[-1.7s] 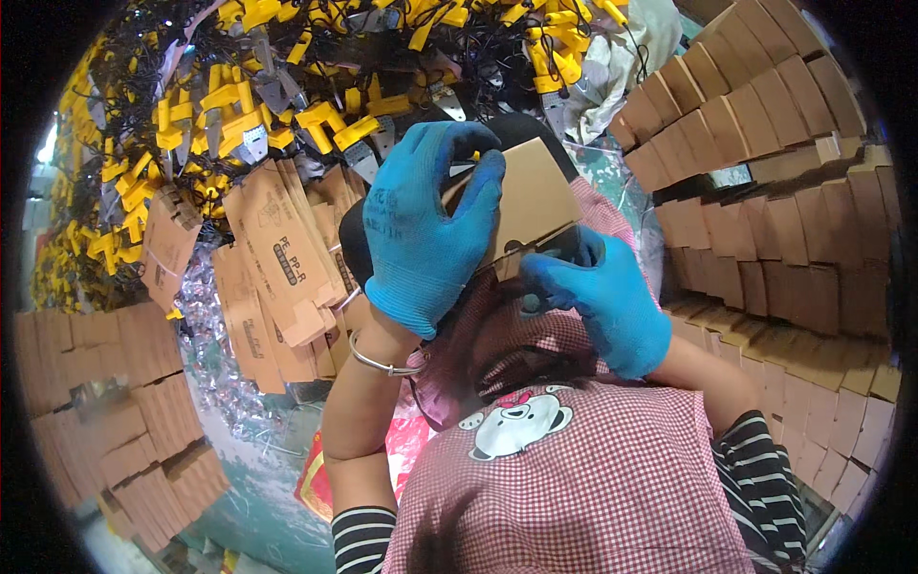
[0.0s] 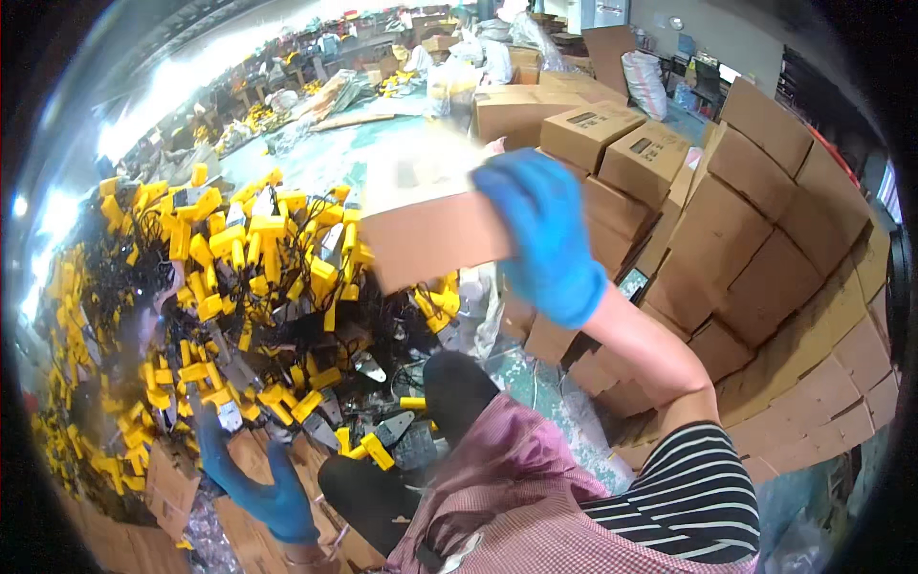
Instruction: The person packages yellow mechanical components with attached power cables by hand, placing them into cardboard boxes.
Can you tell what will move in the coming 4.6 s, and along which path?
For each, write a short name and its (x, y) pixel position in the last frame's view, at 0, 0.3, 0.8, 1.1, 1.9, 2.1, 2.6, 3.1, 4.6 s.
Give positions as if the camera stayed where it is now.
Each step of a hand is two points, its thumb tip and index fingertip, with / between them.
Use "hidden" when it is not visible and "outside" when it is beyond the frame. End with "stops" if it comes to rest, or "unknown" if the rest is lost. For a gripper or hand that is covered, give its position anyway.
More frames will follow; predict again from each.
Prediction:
brown cardboard box: (435, 215) (641, 133) hidden hidden hidden hidden hidden hidden hidden
brown PP-R cardboard box: (270, 494) (270, 494) (270, 493) (280, 497) (312, 482) (290, 485) (293, 521) (278, 517) (404, 483)
left hand: (272, 434)/(213, 413) (300, 429)/(265, 404) (304, 487)/(270, 487) (331, 511)/(297, 502) (329, 513)/(333, 513) (310, 517)/(310, 513) (325, 557)/(289, 552) (295, 513)/(278, 502) (413, 502)/(370, 475)
right hand: (483, 246)/(471, 191) (657, 171)/(661, 128) (610, 195)/(596, 164) (540, 252)/(513, 223) (488, 319)/(454, 299) (447, 340)/(414, 322) (438, 352)/(412, 342) (406, 374)/(386, 356) (419, 451)/(400, 440)

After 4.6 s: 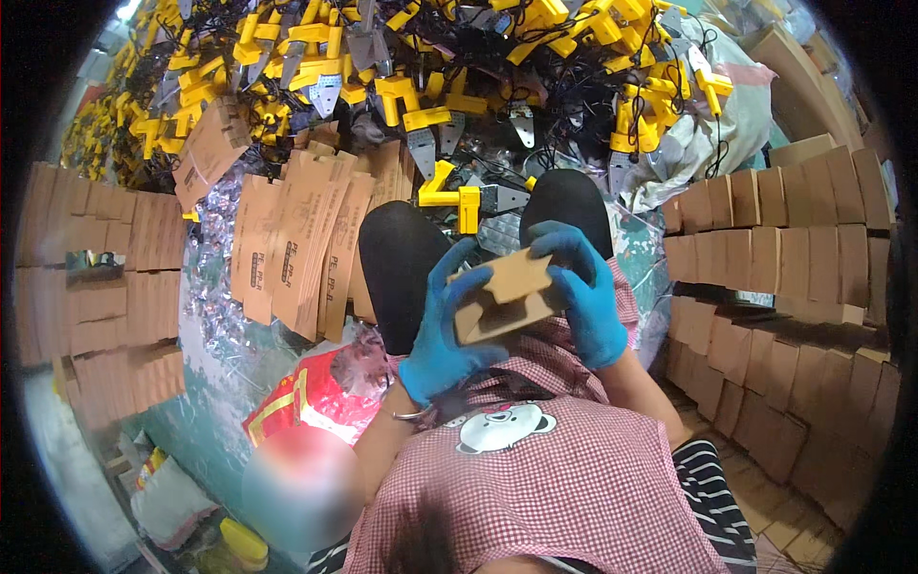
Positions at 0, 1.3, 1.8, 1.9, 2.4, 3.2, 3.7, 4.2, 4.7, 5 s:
brown PP-R cardboard box: (508, 297) (437, 282) (441, 293) (453, 287) (420, 270) (418, 272) (426, 283) (445, 264) (480, 264) (489, 253)
yellow pipe welder with power cable: (554, 212) (554, 212) (554, 212) (554, 212) (554, 212) (554, 212) (557, 226) (684, 246) (616, 248) (600, 254)
black metal stand: hidden hidden hidden hidden (578, 216) (515, 191) (470, 244) (516, 220) hidden hidden
left hand: (502, 328)/(478, 261) (224, 292)/(214, 284) (414, 367)/(384, 264) (427, 360)/(381, 263) (403, 342)/(357, 256) (437, 327)/(387, 246) (432, 345)/(374, 268) (440, 326)/(403, 240) (486, 320)/(489, 232) (502, 309)/(512, 219)
right hand: (553, 274)/(541, 243) (575, 247)/(570, 226) (570, 165)/(569, 165) (568, 154)/(567, 153) (579, 212)/(584, 199) (560, 247)/(548, 234) (516, 193)/(523, 184) (763, 219)/(762, 219) (701, 180)/(694, 189) (655, 199)/(645, 212)

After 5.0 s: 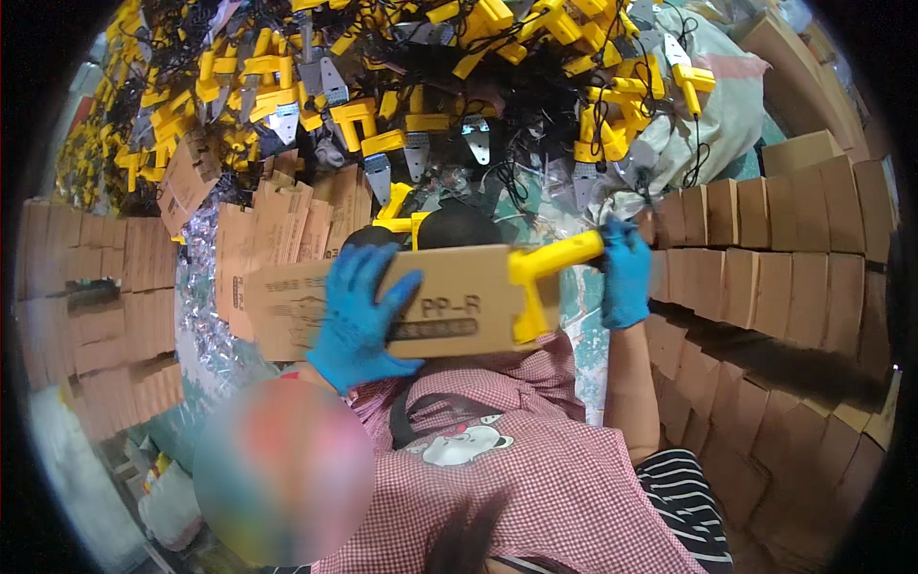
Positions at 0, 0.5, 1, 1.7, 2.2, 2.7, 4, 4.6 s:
brown PP-R cardboard box: (399, 304) (433, 327) (465, 265) (403, 295) (472, 289) (442, 262) (398, 343) (358, 311)
yellow pipe welder with power cable: (539, 284) (536, 290) (530, 303) hidden hidden hidden hidden hidden
left hand: (420, 354)/(415, 272) (438, 318)/(417, 274) (415, 317)/(402, 220) (417, 394)/(437, 388) (307, 302)/(309, 276) (401, 371)/(388, 367) (342, 352)/(350, 318) (341, 336)/(321, 320)
right hand: (600, 222)/(592, 235) (573, 275)/(551, 277) (693, 427)/(711, 404) (454, 344)/(436, 312) (503, 359)/(491, 321) (489, 340)/(462, 302) (465, 327)/(445, 291) (391, 330)/(359, 275)

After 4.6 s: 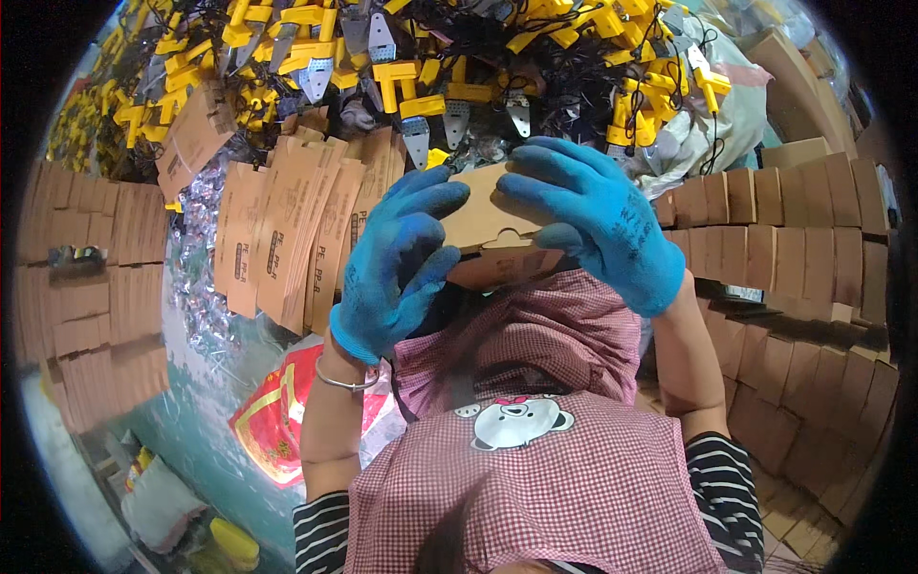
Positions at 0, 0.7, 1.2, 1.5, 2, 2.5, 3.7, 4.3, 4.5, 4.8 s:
brown PP-R cardboard box: (498, 222) (510, 234) (489, 241) (526, 251) (533, 264) (552, 272) hidden hidden hidden hidden
brown PP-R cardboard box: (290, 230) (290, 230) (290, 230) (290, 230) (290, 230) (290, 230) (290, 230) (311, 204) (301, 222) (307, 202)
left hand: (461, 255)/(446, 232) (440, 251)/(432, 204) (442, 262)/(422, 213) (464, 273)/(483, 249) (503, 237)/(511, 218) (529, 252)/(534, 233) (440, 184)/(380, 109) (331, 226)/(298, 211) (320, 241)/(285, 226) (334, 228)/(318, 201)
right hand: (533, 245)/(510, 181) (566, 269)/(566, 217) (535, 284)/(526, 242) (542, 320)/(538, 312) (523, 325)/(528, 311) (539, 316)/(533, 302) unknown

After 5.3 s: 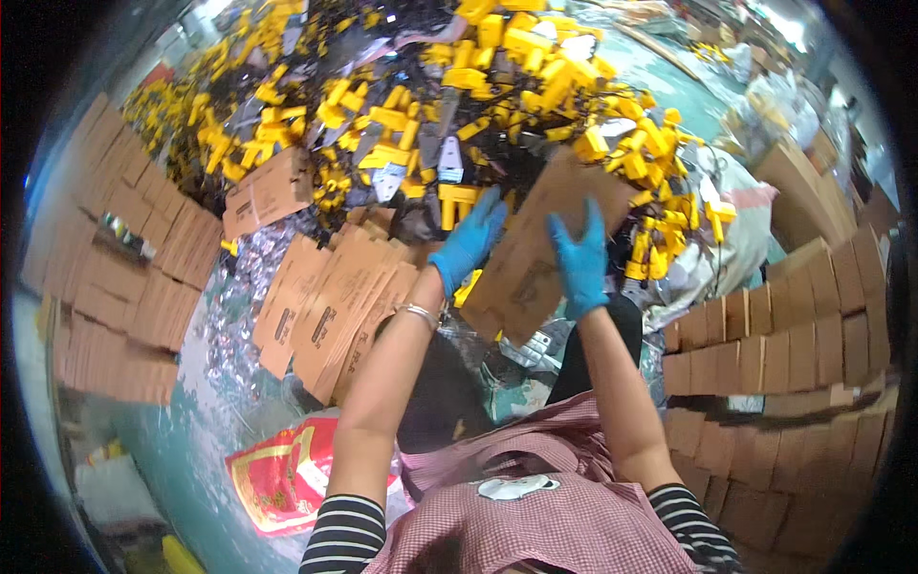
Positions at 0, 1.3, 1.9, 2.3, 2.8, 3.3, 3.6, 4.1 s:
brown PP-R cardboard box: (545, 247) (530, 309) (565, 341) (563, 362) (542, 401) (513, 390) (450, 355) (458, 384)
left hand: (507, 216)/(493, 192) (497, 270)/(453, 233) (508, 348)/(504, 305) (528, 373)/(510, 320) (529, 440)/(536, 390) (462, 407)/(445, 363) (178, 340)/(204, 312) (442, 448)/(422, 354)
right hand: (550, 218)/(588, 200) (564, 337)/(560, 287) (561, 347)/(583, 292) (572, 372)/(580, 320) (562, 397)/(564, 356) (572, 392)/(569, 345) (565, 398)/(553, 367) (568, 332)/(567, 337)

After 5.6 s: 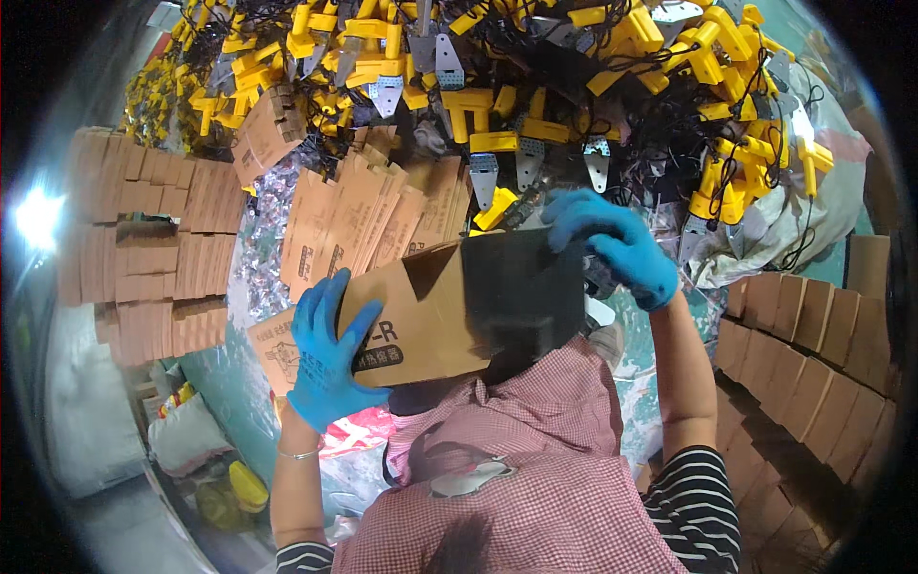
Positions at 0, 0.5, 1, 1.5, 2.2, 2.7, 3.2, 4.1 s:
brown PP-R cardboard box: (394, 330) (408, 325) (383, 376) (448, 347) (541, 382) (540, 388) (540, 287) (465, 349)
yellow pipe welder with power cable: hidden hidden (516, 252) (748, 344) hidden hidden (487, 361) hidden
black metal stand: (522, 290) (482, 283) (447, 338) (541, 309) hidden hidden hidden hidden
left hand: (390, 382)/(376, 302) (419, 381)/(407, 310) (403, 428)/(379, 382) (453, 410)/(461, 343) (563, 438)/(609, 364) (541, 406)/(561, 334) (498, 368)/(493, 287) (477, 328)/(523, 295)
right hand: (589, 246)/(562, 243) (529, 250)/(501, 224) (488, 230)/(485, 220) (852, 348)/(829, 361) (687, 346)/(666, 364) (670, 343)/(659, 317) (578, 450)/(574, 458) (536, 366)/(504, 341)

